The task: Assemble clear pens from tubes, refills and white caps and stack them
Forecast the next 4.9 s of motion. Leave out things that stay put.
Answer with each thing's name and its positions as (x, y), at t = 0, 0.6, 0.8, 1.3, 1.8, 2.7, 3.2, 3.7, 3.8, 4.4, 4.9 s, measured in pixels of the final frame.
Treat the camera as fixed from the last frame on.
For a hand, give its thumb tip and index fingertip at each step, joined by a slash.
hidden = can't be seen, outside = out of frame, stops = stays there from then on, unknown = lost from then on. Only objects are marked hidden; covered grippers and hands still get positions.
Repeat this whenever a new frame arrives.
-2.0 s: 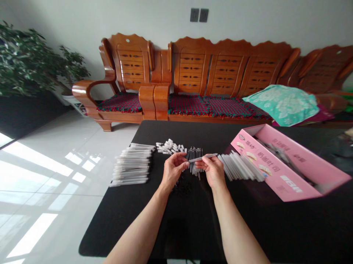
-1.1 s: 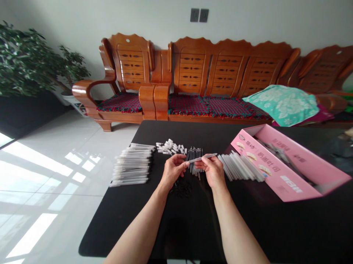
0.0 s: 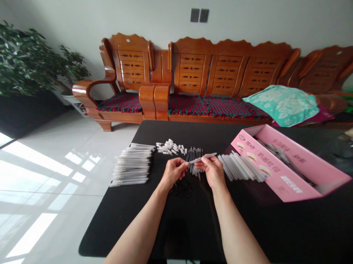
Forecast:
clear pen tube: (202, 158) (203, 158) (205, 160) (203, 160) (205, 158) (203, 160) (204, 161) (198, 161) (190, 157) (134, 152) (141, 149)
white pen cap: hidden hidden hidden (173, 155) (184, 162) (188, 163) (190, 163) (188, 163) hidden hidden hidden
left hand: (191, 163)/(187, 168) (191, 163)/(188, 165) (180, 159)/(179, 149) (176, 161)/(182, 161) (186, 162)/(185, 159) (191, 164)/(191, 163) (192, 163)/(193, 164) (189, 164)/(192, 163) (179, 159)/(183, 159) (128, 155)/(133, 153) (139, 151)/(145, 149)
right hand: (202, 158)/(204, 157) (204, 158)/(204, 157) (207, 157)/(204, 155) (204, 159)/(200, 156) (207, 156)/(204, 156) (202, 158)/(200, 158) (202, 159)/(201, 160) (197, 159)/(194, 159) (200, 157)/(197, 155) (201, 158)/(197, 155) (216, 154)/(213, 153)

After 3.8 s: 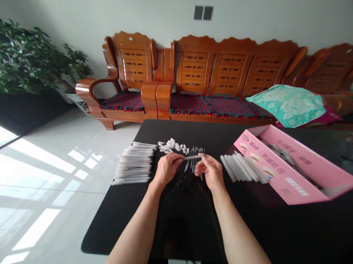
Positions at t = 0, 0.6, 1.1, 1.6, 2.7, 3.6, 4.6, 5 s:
clear pen tube: (192, 157) (135, 151) (143, 148) hidden hidden hidden hidden hidden
clear pen tube: hidden hidden hidden hidden (212, 161) (215, 155) (219, 155) (216, 156)
left hand: (181, 159)/(185, 159) (130, 153)/(135, 152) (141, 150)/(147, 148) (189, 169)/(187, 166) (178, 167)/(179, 167) (182, 166)/(185, 166) (186, 169)/(189, 169) (187, 169)/(190, 167)
right hand: (203, 157)/(199, 155) (203, 158)/(200, 155) (219, 154)/(216, 153) (221, 167)/(223, 168) (213, 157)/(212, 161) (216, 156)/(216, 153) (219, 155)/(221, 153) (216, 155)/(217, 154)

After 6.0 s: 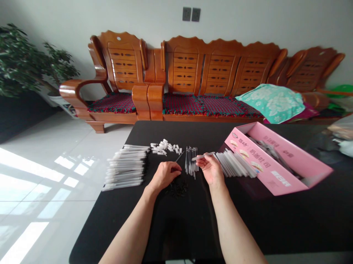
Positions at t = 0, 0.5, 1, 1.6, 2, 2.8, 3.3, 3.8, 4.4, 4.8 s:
clear pen tube: (204, 156) (197, 158) stops
left hand: (180, 173)/(182, 172) (184, 166)/(181, 165) (180, 163)/(180, 162) (182, 164)/(180, 164) (184, 166)/(181, 165) (185, 166)/(181, 165) (183, 161)/(182, 166) (184, 161)/(182, 167) stops
right hand: (205, 156)/(205, 155) (197, 157)/(199, 156) stops

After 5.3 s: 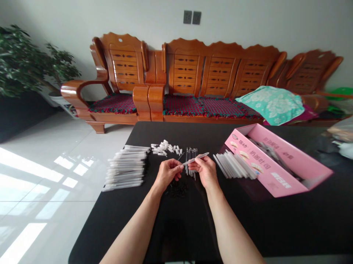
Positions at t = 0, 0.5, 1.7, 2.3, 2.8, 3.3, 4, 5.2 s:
black pen tip: hidden hidden hidden hidden hidden (176, 167) (179, 167) (184, 169)
left hand: (186, 165)/(182, 167) (183, 161)/(183, 166) (185, 164)/(183, 172) (169, 161)/(170, 162) (175, 184)/(176, 182) (179, 169)/(176, 167) (180, 167)/(178, 165) (172, 185)/(175, 184)

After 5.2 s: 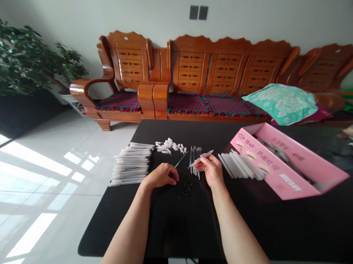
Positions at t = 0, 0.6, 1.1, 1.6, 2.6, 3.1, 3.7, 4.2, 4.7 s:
clear pen tube: (201, 159) (201, 159) (201, 159) (200, 159) (194, 167) (190, 167) (191, 168) (194, 170) (192, 167)
white pen cap: hidden hidden (170, 153) (172, 157) (175, 155) (176, 157) (181, 162) (185, 163) (179, 159)
black pen tip: (188, 167) (189, 168) (189, 169) (189, 170) (204, 182) hidden hidden hidden (205, 175)
left hand: (176, 183)/(179, 182) (167, 157)/(171, 151) (170, 157)/(175, 155) (171, 161)/(175, 159) (175, 155)/(177, 155) (176, 155)/(179, 154) (182, 158)/(184, 161) (186, 159)/(187, 161) (177, 155)/(181, 156)
right hand: (201, 158)/(202, 157) (201, 158)/(202, 157) (200, 158)/(201, 157) (200, 158)/(201, 157) (192, 164)/(185, 161) (190, 166)/(184, 164) (191, 168)/(187, 171) (196, 168)/(190, 169) (195, 163)/(189, 165)

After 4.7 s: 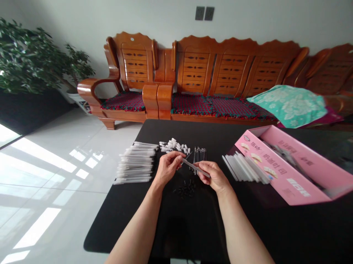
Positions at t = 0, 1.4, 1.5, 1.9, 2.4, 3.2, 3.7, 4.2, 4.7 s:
clear pen tube: (196, 168) (138, 176) (138, 181) (148, 198) (138, 192) (132, 186) (128, 186) stops
clear pen tube: hidden hidden hidden hidden (228, 163) (221, 161) (215, 158) (224, 155) (224, 155)
thin pen refill: (187, 156) (187, 156) (187, 156) (187, 156) (187, 156) (187, 156) (187, 160) (191, 160) (199, 162)
left hand: (182, 156)/(185, 157) (123, 165)/(123, 162) (123, 165)/(123, 162) (154, 185)/(154, 179) (144, 194)/(150, 189) (150, 182)/(153, 178) (179, 168)/(178, 169) (182, 166)/(182, 165) (184, 167)/(185, 167)
right hand: (199, 165)/(193, 166) (219, 158)/(217, 159) (226, 160)/(225, 160) (227, 165)/(228, 164) (230, 165)/(230, 165) (222, 157)/(221, 162) (216, 156)/(215, 158) (222, 155)/(223, 154) (222, 156)/(223, 154)

